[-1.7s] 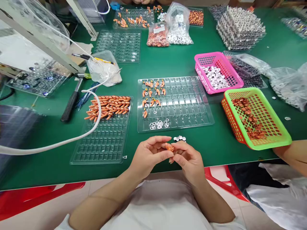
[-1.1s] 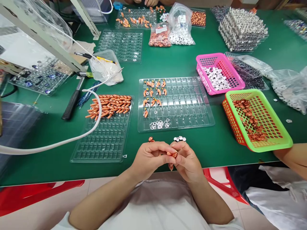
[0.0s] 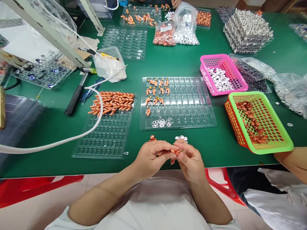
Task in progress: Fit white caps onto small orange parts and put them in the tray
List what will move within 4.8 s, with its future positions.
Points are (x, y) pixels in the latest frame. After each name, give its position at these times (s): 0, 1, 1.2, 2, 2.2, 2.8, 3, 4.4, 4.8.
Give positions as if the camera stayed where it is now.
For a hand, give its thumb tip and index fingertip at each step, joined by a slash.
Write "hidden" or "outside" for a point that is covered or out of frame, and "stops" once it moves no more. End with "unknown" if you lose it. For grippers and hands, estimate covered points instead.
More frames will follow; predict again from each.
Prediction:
left hand: (177, 155)/(181, 155) (178, 153)/(179, 151) (179, 152)/(179, 151) (178, 152)/(180, 152) (177, 151)/(180, 152) (178, 151)/(180, 150) (178, 150)/(179, 150) (180, 156)/(174, 154) (180, 157)/(179, 153)
right hand: (179, 154)/(177, 145) (182, 150)/(181, 147) (182, 151)/(181, 148) (181, 150)/(178, 147) (180, 150)/(176, 147) (182, 151)/(179, 147) (181, 151)/(178, 148) (177, 158)/(176, 153) (181, 156)/(180, 153)

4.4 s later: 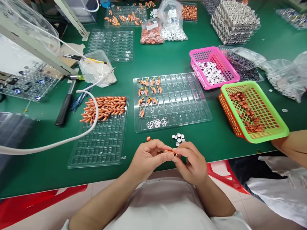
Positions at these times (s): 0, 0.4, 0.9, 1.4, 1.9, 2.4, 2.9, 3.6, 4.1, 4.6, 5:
left hand: (175, 154)/(170, 154) (176, 156)/(176, 152) (174, 154)/(175, 154) (171, 157)/(177, 159) (173, 154)/(172, 152) (173, 155)/(171, 154) (172, 154)/(169, 154) (176, 163)/(174, 147) (174, 163)/(172, 148) (176, 162)/(176, 142) (168, 155)/(171, 153)

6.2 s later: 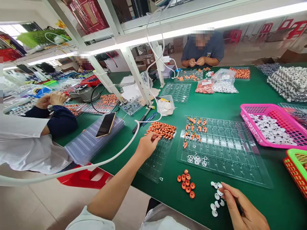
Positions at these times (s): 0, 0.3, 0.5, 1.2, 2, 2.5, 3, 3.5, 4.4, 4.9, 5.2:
curved orange part: (198, 137) (198, 137) (198, 137) (198, 137) (197, 135) (200, 134) (215, 190) (218, 194) (213, 209) (220, 199) (227, 201)
left hand: (159, 138)/(158, 137) (160, 138)/(160, 139) (161, 137)/(160, 140) (179, 164)/(177, 164) (196, 182)/(197, 182) (194, 173)/(196, 174) (215, 198)/(214, 192) (212, 195)/(219, 196) (222, 205)/(222, 205) (221, 193)/(220, 194) (219, 196)/(222, 198)
right hand: (226, 193)/(222, 186) (226, 195)/(220, 187) (226, 197)/(220, 188) (238, 193)/(234, 188) (198, 136)/(196, 136) (202, 136)/(200, 138) (222, 192)/(219, 190) (219, 203)/(216, 187) (225, 221)/(217, 214) (222, 208)/(216, 203) (223, 211)/(227, 192)

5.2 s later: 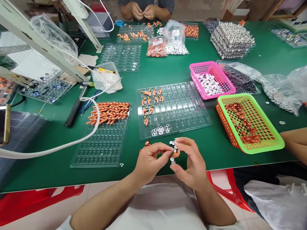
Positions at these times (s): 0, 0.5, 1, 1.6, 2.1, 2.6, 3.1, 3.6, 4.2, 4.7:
curved orange part: (177, 153) (180, 155) (179, 159) (174, 159) (171, 162) (181, 155) (189, 160) (191, 157) (192, 158) (180, 168)
small white ring: hidden hidden hidden hidden hidden (161, 130) (154, 135) hidden hidden hidden
left hand: (171, 152)/(173, 153) (170, 157)/(176, 158) (173, 156)/(179, 156) (168, 155)/(172, 156) (165, 156)/(169, 157) (156, 131)/(159, 133) (152, 139)/(155, 136) (169, 153)/(171, 153) (174, 149)/(174, 152) (171, 149)/(173, 149)
right hand: (173, 162)/(175, 147) (175, 156)/(177, 158) (179, 153)/(178, 157) (174, 153)/(174, 158) (171, 155)/(172, 162) (176, 156)/(177, 162) (184, 162)/(185, 166) (188, 156)/(188, 160) (188, 158)/(188, 161) (177, 167)/(175, 169)

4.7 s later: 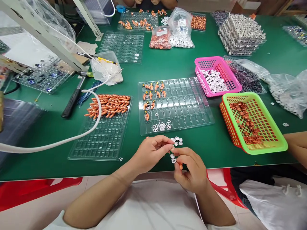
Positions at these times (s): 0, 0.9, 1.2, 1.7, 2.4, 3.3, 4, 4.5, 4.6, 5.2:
curved orange part: (180, 165) (175, 149) (175, 149) (173, 150) (167, 147) (168, 149) (169, 156) (171, 151) (173, 152) (166, 165)
round white cap: (172, 148) (168, 149) (167, 150) (166, 152) (163, 149) (164, 150) hidden hidden hidden (164, 164)
left hand: (172, 146)/(175, 146) (167, 150)/(172, 150) (166, 151)/(171, 150) (164, 152)/(170, 153) (165, 150)/(165, 149) (165, 151)/(166, 151) (165, 150)/(167, 150) (166, 152)/(170, 154) (166, 152)/(171, 154) (165, 167)/(160, 160)
right hand: (178, 164)/(176, 166) (172, 149)/(173, 155) (171, 151)/(173, 156) (169, 152)/(171, 157) (168, 150)/(165, 147) (170, 151)/(165, 148) (172, 157)/(167, 154) (171, 154)/(170, 153) (173, 153)/(171, 153) (168, 165)/(163, 165)

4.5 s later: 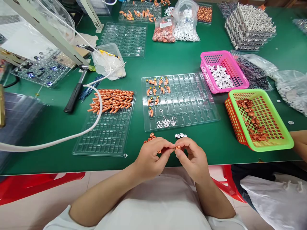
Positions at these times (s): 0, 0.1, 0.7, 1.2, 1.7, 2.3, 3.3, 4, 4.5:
curved orange part: (178, 148) (179, 148) (172, 161) (186, 157) (185, 157) (183, 157) (186, 146) (185, 146) (180, 147)
round white cap: hidden hidden (170, 160) (177, 155) (176, 155) (175, 152) (177, 145) (177, 146) (177, 147)
round orange cap: hidden hidden hidden hidden (159, 142) (169, 141) (174, 144) (175, 146) (174, 147)
left hand: (172, 148)/(177, 150) (173, 149)/(178, 150) (171, 163)/(166, 156) (155, 144)/(159, 143) (160, 142)/(159, 145) (169, 143)/(175, 141) (173, 146)/(179, 143) (174, 147)/(180, 146) (177, 150)/(181, 147)
right hand: (177, 150)/(177, 150) (179, 150)/(177, 149) (174, 161)/(170, 161) (180, 155)/(179, 158) (180, 156)/(178, 157) (177, 156)/(175, 156) (180, 145)/(180, 150) stops

